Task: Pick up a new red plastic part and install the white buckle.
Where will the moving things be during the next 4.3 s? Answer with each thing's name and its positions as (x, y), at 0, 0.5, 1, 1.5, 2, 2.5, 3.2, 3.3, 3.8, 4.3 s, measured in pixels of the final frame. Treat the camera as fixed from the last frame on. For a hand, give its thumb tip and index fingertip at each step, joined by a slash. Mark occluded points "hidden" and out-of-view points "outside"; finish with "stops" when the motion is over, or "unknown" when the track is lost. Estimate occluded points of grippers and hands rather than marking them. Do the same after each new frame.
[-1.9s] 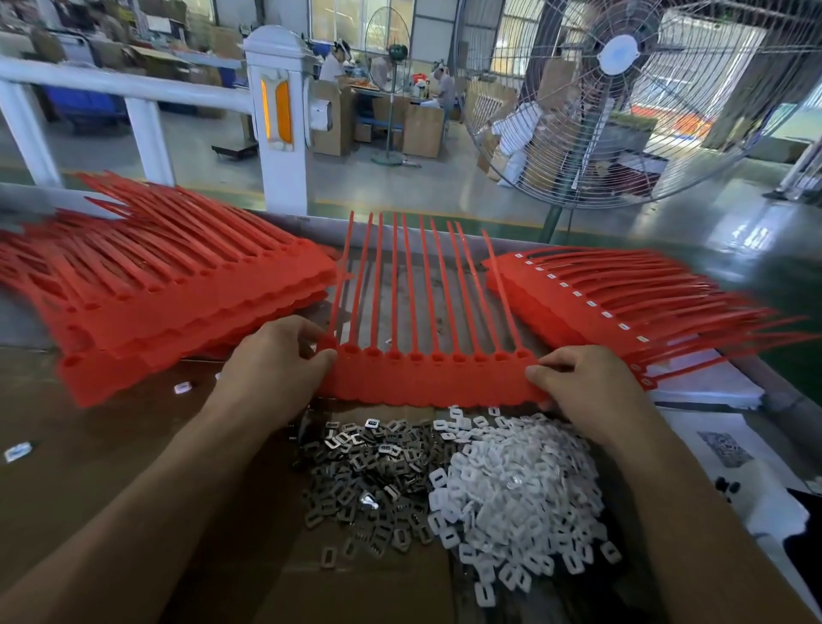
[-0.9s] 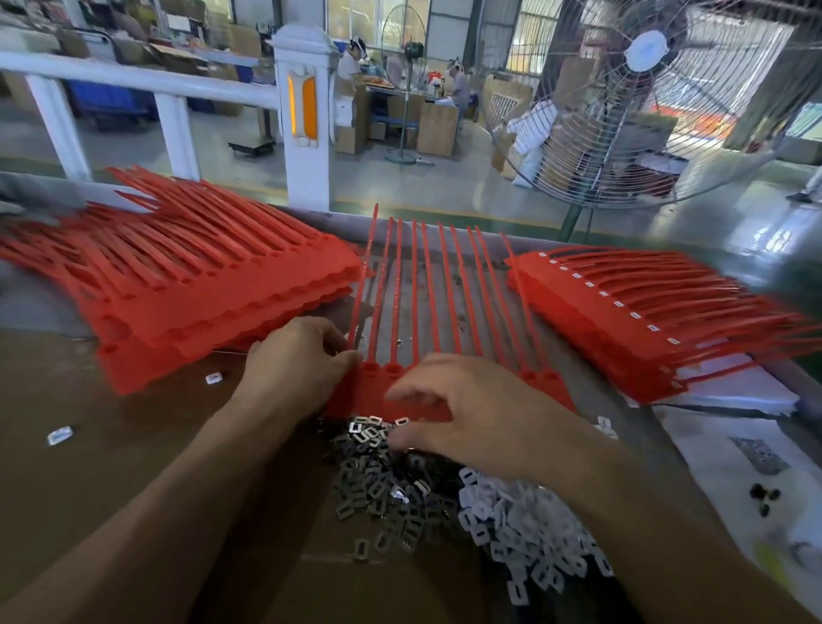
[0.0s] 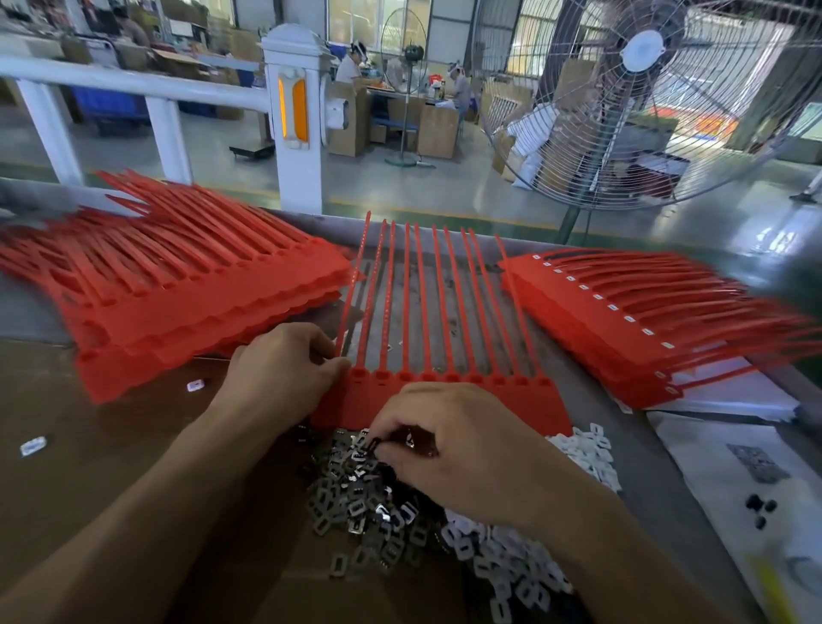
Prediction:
red plastic seal strip: (439, 377) (419, 389) stops
small metal clip: hidden (387, 439) (428, 357) (426, 364) (407, 356) (337, 369) (334, 370) (334, 370) hidden hidden
left hand: (350, 352)/(336, 352) (352, 331)/(351, 327) (416, 366)/(424, 349) (427, 375)/(428, 361) (407, 359)/(409, 353) (333, 363)/(332, 361) (327, 350)/(333, 357) (331, 348)/(333, 358) (362, 335)/(366, 334) (426, 384)/(429, 373)
right hand: (379, 442)/(370, 440) (390, 435)/(380, 433) (431, 355)/(428, 368) (433, 352)/(424, 371) (445, 356)/(434, 362) (445, 371)/(437, 379) (438, 375)/(433, 385) (439, 371)/(436, 384) (437, 372)/(431, 361) (433, 369)/(430, 344)

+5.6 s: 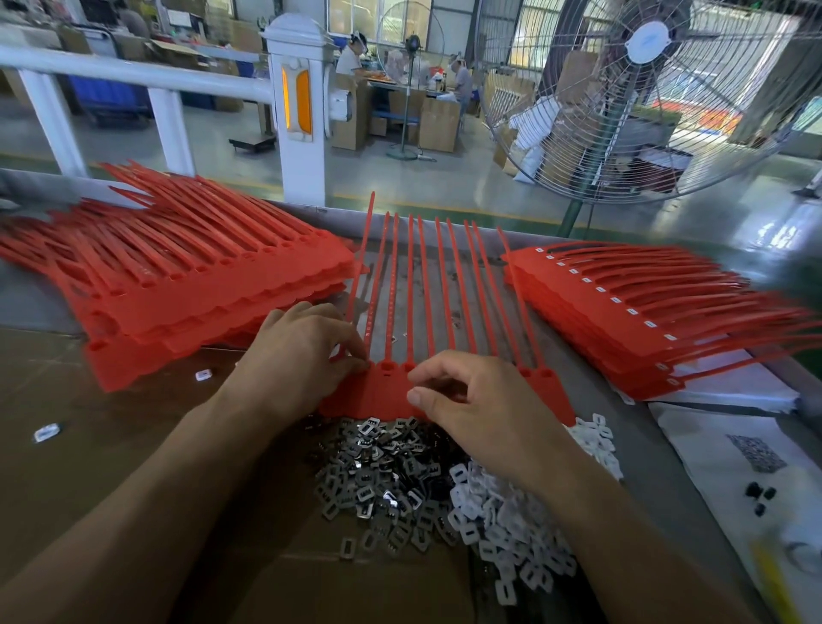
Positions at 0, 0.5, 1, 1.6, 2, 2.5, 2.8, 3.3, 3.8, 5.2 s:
left hand: (367, 359)/(370, 353) (362, 356)/(372, 350) (390, 348)/(399, 344) (428, 373)/(433, 362) (415, 362)/(417, 356) (390, 358)/(387, 354) (388, 357)/(389, 352) (378, 358)/(390, 353) (385, 360)/(395, 355) (424, 361)/(432, 349)
right hand: (409, 390)/(405, 382) (381, 441)/(386, 430) (425, 368)/(419, 383) (435, 356)/(422, 371) (434, 359)/(419, 366) (424, 368)/(415, 369) (416, 377)/(409, 379) (384, 439)/(391, 433) (412, 385)/(414, 398) (438, 347)/(427, 366)

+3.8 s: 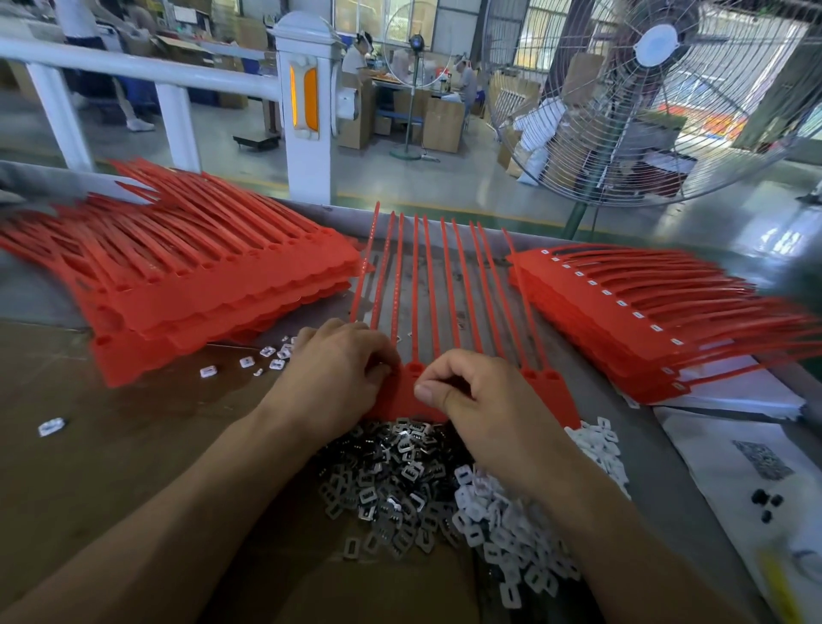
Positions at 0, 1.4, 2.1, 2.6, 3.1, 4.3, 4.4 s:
small metal clip: hidden (439, 353) (415, 362) (414, 365) stops
left hand: (390, 359)/(400, 355) (431, 361)/(438, 349) (413, 356)/(412, 351) (416, 355)/(409, 352) (406, 358)/(415, 355) (407, 360)/(406, 348) (406, 359)/(405, 345)
right hand: (418, 385)/(420, 398) (444, 348)/(433, 366) (442, 351)/(434, 365) (442, 352)/(433, 368) (437, 359)/(429, 371) (434, 371)/(437, 375) (443, 362)/(446, 369)

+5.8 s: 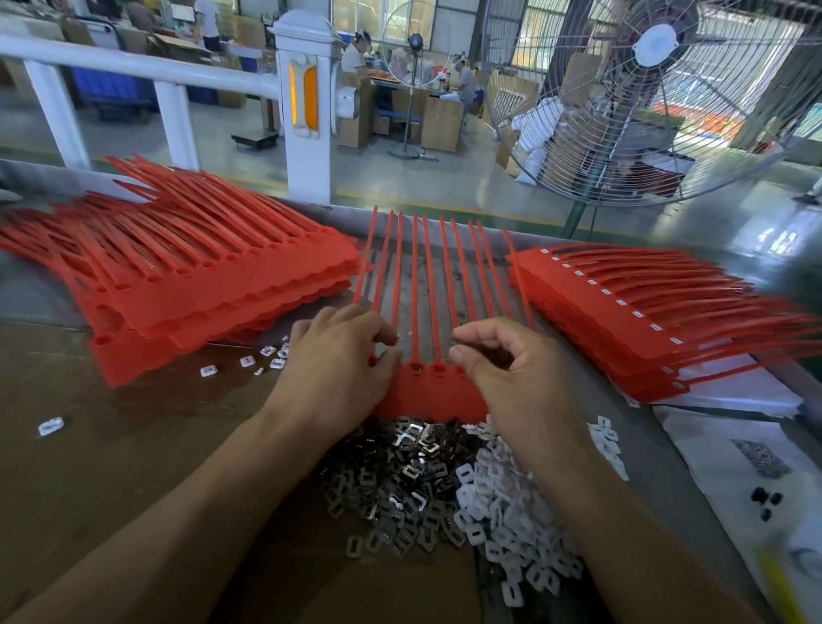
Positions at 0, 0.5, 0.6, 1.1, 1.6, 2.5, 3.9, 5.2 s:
red plastic seal strip: (435, 381) (440, 380) (438, 382) (432, 386) (438, 385) (416, 376) (418, 370) (441, 382)
left hand: (403, 344)/(400, 338) (428, 388)/(413, 338) (429, 390)/(413, 340) (429, 391)/(413, 340) (426, 394)/(409, 341) (417, 385)/(408, 341) stops
right hand: (450, 347)/(451, 337) (459, 350)/(453, 341) (450, 357)/(446, 350) (441, 369)/(438, 361) (456, 364)/(446, 360) (422, 403)/(420, 402) (416, 413)/(417, 409) (476, 359)/(465, 349)

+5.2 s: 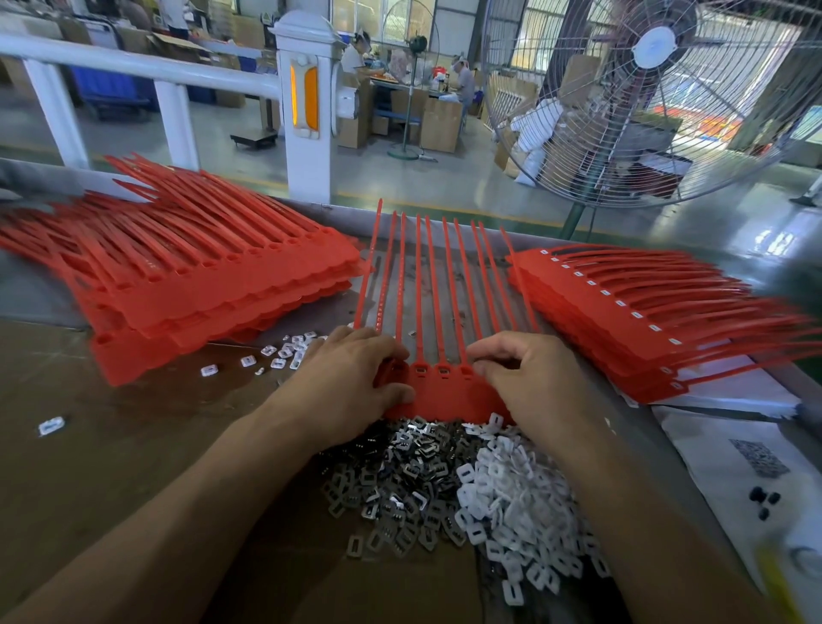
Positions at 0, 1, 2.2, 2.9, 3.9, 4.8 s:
right hand: (476, 360)/(465, 350) (464, 369)/(454, 358) (461, 366)/(453, 367) (401, 442)/(397, 439) (501, 356)/(496, 367) (486, 363)/(489, 373)

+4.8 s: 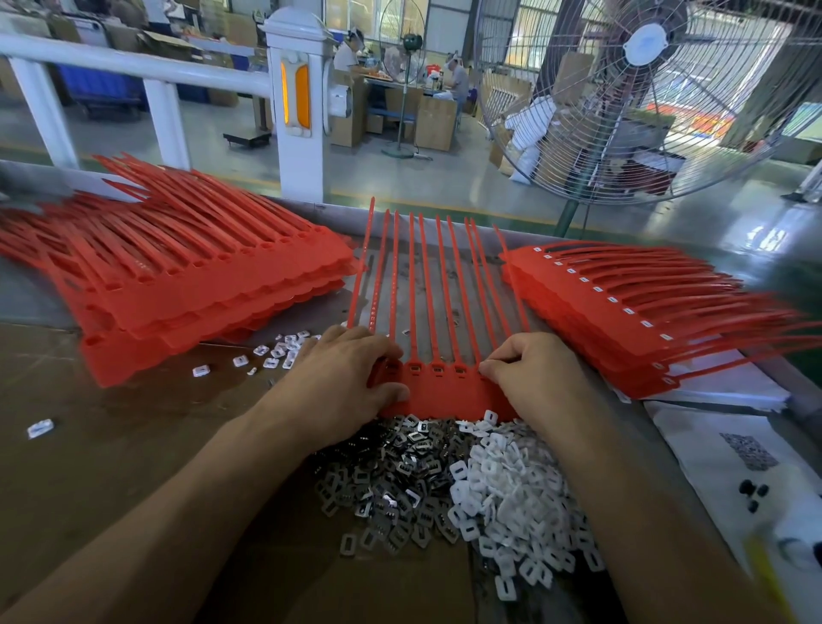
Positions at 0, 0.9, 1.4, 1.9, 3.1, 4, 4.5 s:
red plastic seal strip: (438, 381) (421, 375) (421, 372) (439, 379) (439, 380) (420, 372) (417, 367)
right hand: (480, 360)/(483, 370) (421, 402)/(423, 404) (415, 418)/(425, 417) (492, 351)/(491, 349) (518, 357)/(507, 354) (408, 408)/(415, 407) (407, 420)/(410, 413)

